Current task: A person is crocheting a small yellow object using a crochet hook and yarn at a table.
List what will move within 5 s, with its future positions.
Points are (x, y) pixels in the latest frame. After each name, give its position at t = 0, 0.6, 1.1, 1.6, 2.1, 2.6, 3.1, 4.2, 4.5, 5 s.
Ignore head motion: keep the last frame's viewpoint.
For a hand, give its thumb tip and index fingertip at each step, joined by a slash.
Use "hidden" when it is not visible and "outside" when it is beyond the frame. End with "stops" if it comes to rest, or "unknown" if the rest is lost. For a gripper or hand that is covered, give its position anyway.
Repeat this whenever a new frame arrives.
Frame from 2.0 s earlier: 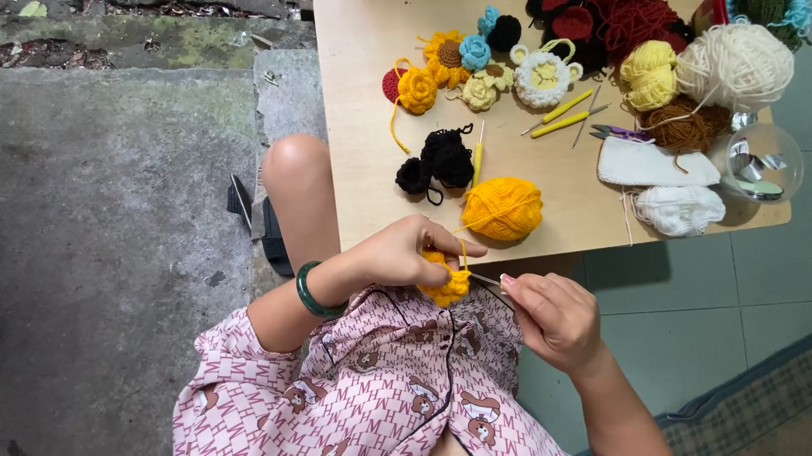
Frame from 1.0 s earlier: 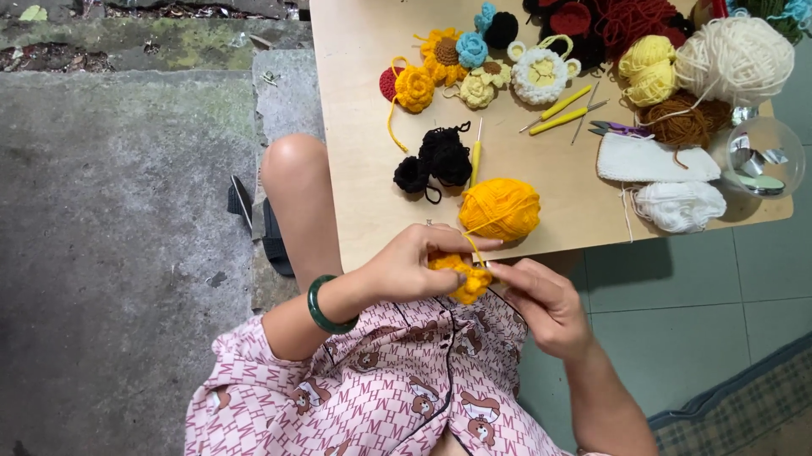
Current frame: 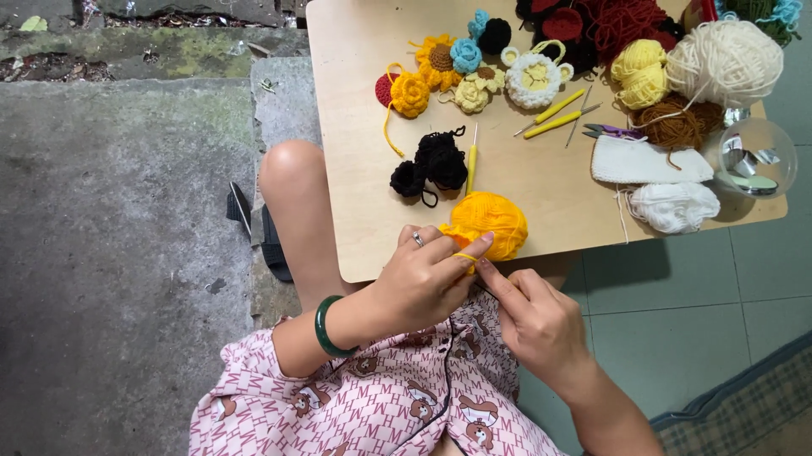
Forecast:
small yellow crochet piece: (454, 238) (456, 270) (455, 271) (462, 282) (466, 276) (451, 281) hidden (453, 290) (454, 286) (455, 280)
yellow-handled crochet hook: hidden hidden (489, 279) (497, 291) (495, 277) (506, 287) (497, 283) (505, 301) (494, 274) (507, 285)
left hand: (470, 266)/(489, 239) (462, 280)/(474, 242) (447, 276)/(491, 244) (470, 293)/(502, 264) (473, 273)/(486, 250) (456, 274)/(480, 245) (484, 277)/(507, 263) (456, 291)/(485, 267) (476, 271)/(490, 253) (453, 279)/(477, 264)
right hand: (513, 288)/(482, 259) (504, 291)/(486, 270) (519, 309)/(484, 275) (498, 298)/(485, 277) (496, 289)/(504, 271) (511, 295)/(506, 289) (504, 286)/(490, 267) (510, 307)/(499, 289) (501, 279)/(492, 251) (517, 294)/(484, 278)

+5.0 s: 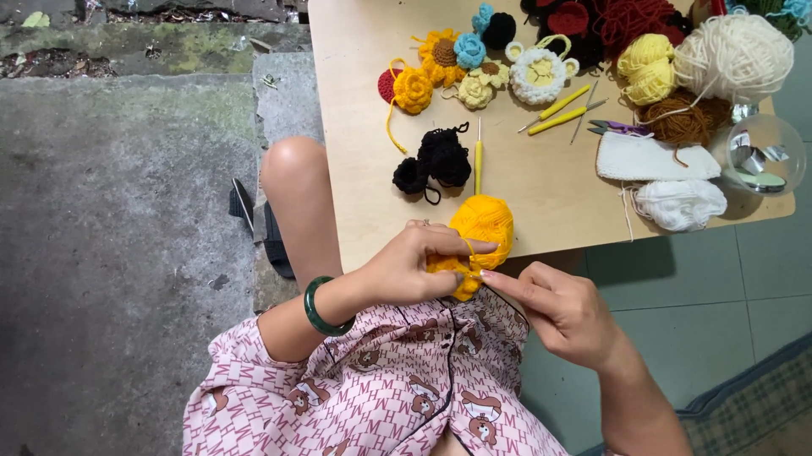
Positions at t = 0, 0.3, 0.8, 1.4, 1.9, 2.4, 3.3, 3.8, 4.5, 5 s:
small yellow crochet piece: (458, 276) (459, 277) (468, 260) (456, 257) (463, 261) (474, 249) (465, 258) (460, 263) (455, 264) (454, 269)
yellow-handled crochet hook: (510, 281) (521, 289) hidden hidden (500, 271) (497, 256) (494, 272) (499, 261) (505, 276) (500, 275)
golden yellow yarn ball: (482, 229) (482, 229) (469, 221) (460, 223) stops
left hand: (456, 275)/(480, 260) (457, 281)/(498, 257) (476, 261)/(490, 220) (452, 261)/(480, 235) (469, 266)/(478, 251) (484, 255)/(491, 222) (467, 266)/(482, 259) (472, 255)/(482, 219) (468, 254)/(475, 242) (469, 258)/(472, 252)
right hand: (520, 291)/(487, 274) (536, 301)/(487, 278) (497, 267)/(479, 249) (516, 289)/(483, 259) (505, 280)/(484, 248) (498, 260)/(495, 242) (500, 277)/(485, 255) (498, 266)/(501, 250) (508, 285)/(501, 269) (504, 282)/(492, 268)

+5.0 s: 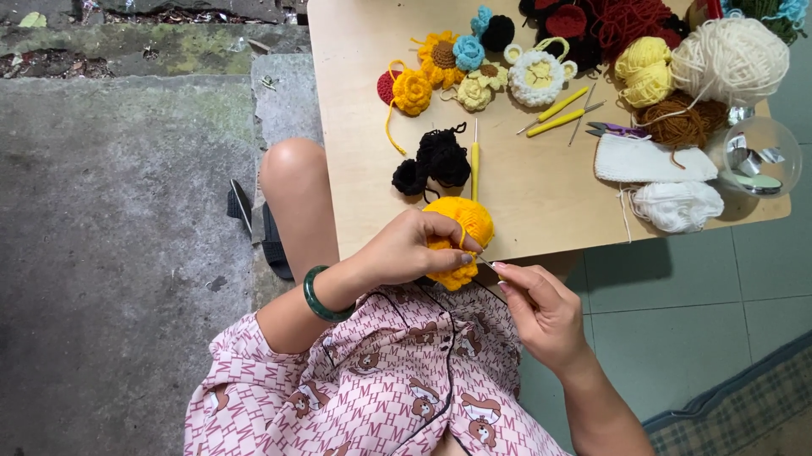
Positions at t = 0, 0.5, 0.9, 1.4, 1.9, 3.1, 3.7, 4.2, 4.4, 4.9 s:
yellow-handled crochet hook: (500, 276) (492, 274) (498, 279) hidden hidden hidden (492, 270) (503, 278) (507, 282) (506, 293)
left hand: (469, 259)/(473, 253) (472, 263)/(472, 260) (469, 269)/(479, 250) (466, 271)/(485, 237) (467, 269)/(462, 265) (463, 276)/(464, 262) (482, 265)/(502, 235) (477, 279)/(491, 237) (469, 275)/(486, 231) (466, 273)/(489, 246)
right hand: (504, 284)/(492, 269) (496, 283)/(488, 251) (499, 289)/(487, 262) (515, 291)/(485, 270) (519, 295)/(486, 262) (497, 293)/(477, 267) (499, 272)/(499, 257) (500, 284)/(504, 277) (510, 287)/(506, 280) (509, 299)/(505, 286)

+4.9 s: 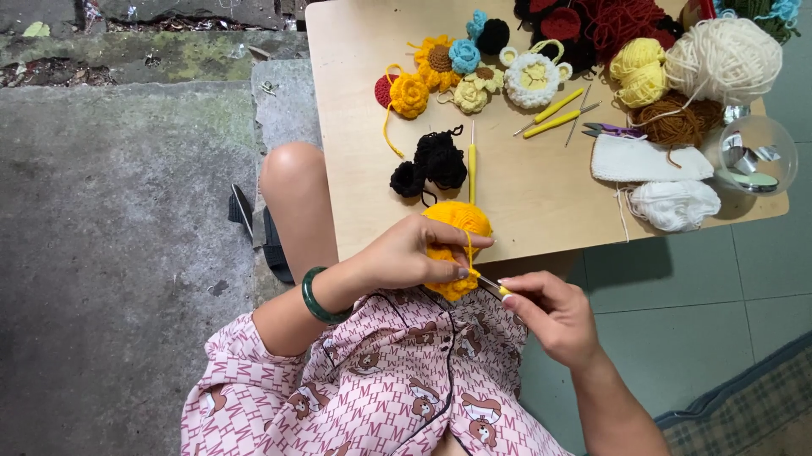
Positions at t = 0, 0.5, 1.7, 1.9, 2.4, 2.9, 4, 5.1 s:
small yellow crochet piece: (452, 279) (464, 264) (474, 251) (461, 267) (448, 286) (457, 273) (454, 252) (462, 268)
yellow-handled crochet hook: (504, 291) (496, 263) (504, 266) (501, 269) (477, 280) (512, 287) (508, 274) hidden
golden yellow yarn ball: (455, 228) (454, 218) (455, 206) stops
left hand: (463, 272)/(486, 245) (474, 262)/(479, 250) (485, 265)/(490, 242) (461, 258)/(482, 243) (448, 275)/(480, 271) (455, 281)/(491, 262) (447, 258)/(461, 252) (467, 271)/(473, 261)
right hand: (507, 298)/(502, 285) (496, 270)/(502, 264) (507, 266)/(500, 237) (499, 277)/(489, 255) (515, 287)/(478, 276) (533, 306)/(483, 275) (507, 283)/(476, 256) (502, 277)/(479, 254)

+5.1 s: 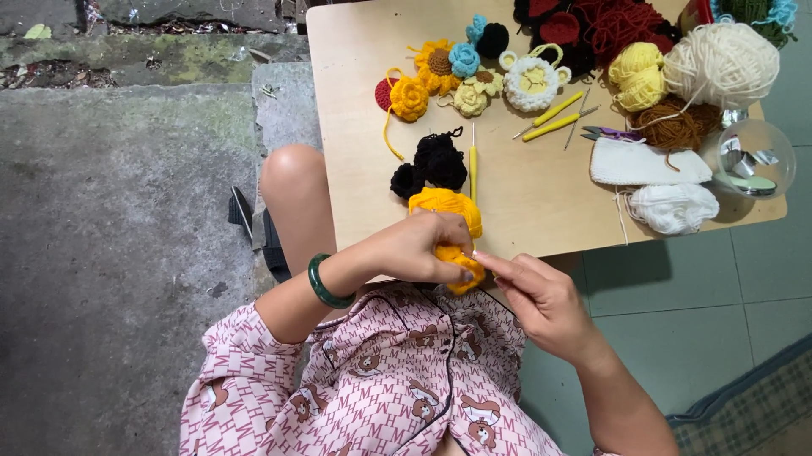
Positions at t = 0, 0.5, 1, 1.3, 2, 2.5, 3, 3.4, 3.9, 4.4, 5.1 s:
small yellow crochet piece: (462, 270) (484, 248) (448, 266) (441, 269) (459, 262) (442, 276) (465, 285) (457, 292) (454, 278) (473, 262) (465, 246)
yellow-handled crochet hook: hidden (498, 257) (497, 269) (501, 280) (483, 262) (496, 277) (494, 274) (498, 274) (513, 271) (505, 267) (513, 269)
left hand: (466, 273)/(472, 264) (484, 257)/(498, 232) (456, 263)/(469, 239) (448, 269)/(464, 251) (474, 265)/(478, 235) (452, 271)/(464, 255) (475, 285)/(486, 273) (475, 276)/(480, 276) (466, 270)/(467, 270) (467, 255)/(471, 254) (449, 245)/(455, 245)
right hand: (502, 279)/(478, 256) (502, 262)/(494, 246) (499, 276)/(495, 265) (505, 284)/(496, 279) (488, 269)/(478, 245) (501, 283)/(492, 276) (498, 282)/(480, 255) (498, 282)/(489, 259) (520, 277)/(510, 266) (470, 268)/(481, 250) (484, 262)/(500, 239)

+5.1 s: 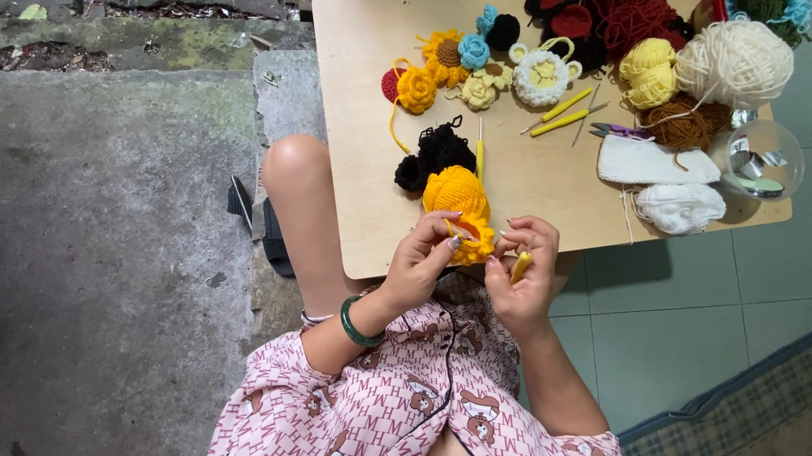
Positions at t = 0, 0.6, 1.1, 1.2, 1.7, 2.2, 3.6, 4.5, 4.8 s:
yellow-handled crochet hook: (520, 266) (514, 271) (513, 270) (511, 270) (492, 284) (486, 273) (479, 266) (471, 262) (469, 264)
left hand: (456, 240)/(462, 241) (459, 248)/(466, 247) (457, 245)/(462, 243) (454, 243)/(462, 240) (444, 236)/(453, 237) (447, 241)/(455, 241) (454, 252)/(461, 252) (453, 268)/(460, 267) (448, 263)/(456, 262)
right hand: (491, 259)/(508, 236) (491, 253)/(493, 245) (487, 254)/(492, 246) (484, 252)/(490, 243) (486, 278)/(491, 261) (484, 277)/(483, 264) (480, 280)/(480, 253) (476, 287)/(472, 265) (477, 288)/(471, 268)

